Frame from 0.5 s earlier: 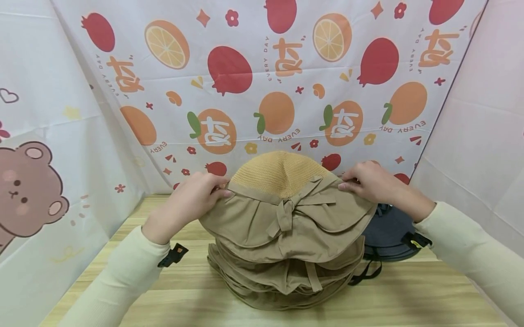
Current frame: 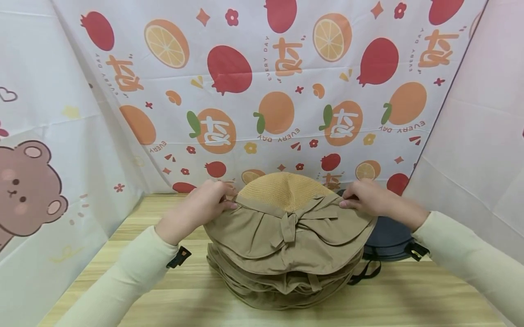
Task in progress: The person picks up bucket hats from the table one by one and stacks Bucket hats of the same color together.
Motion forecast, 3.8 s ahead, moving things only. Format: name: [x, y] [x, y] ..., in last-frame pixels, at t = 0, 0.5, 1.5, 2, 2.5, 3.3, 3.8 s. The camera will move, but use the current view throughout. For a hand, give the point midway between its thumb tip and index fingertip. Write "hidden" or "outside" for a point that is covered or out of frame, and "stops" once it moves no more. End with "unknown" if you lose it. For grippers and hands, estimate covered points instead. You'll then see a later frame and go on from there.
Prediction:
khaki bucket hat with straw crown and bow: [287, 223] [287, 235] [287, 238] stops
left hand: [222, 206] [225, 220] [228, 223] [261, 224] [261, 230] stops
right hand: [334, 208] [331, 223] [317, 228] [291, 227] [289, 229] stops

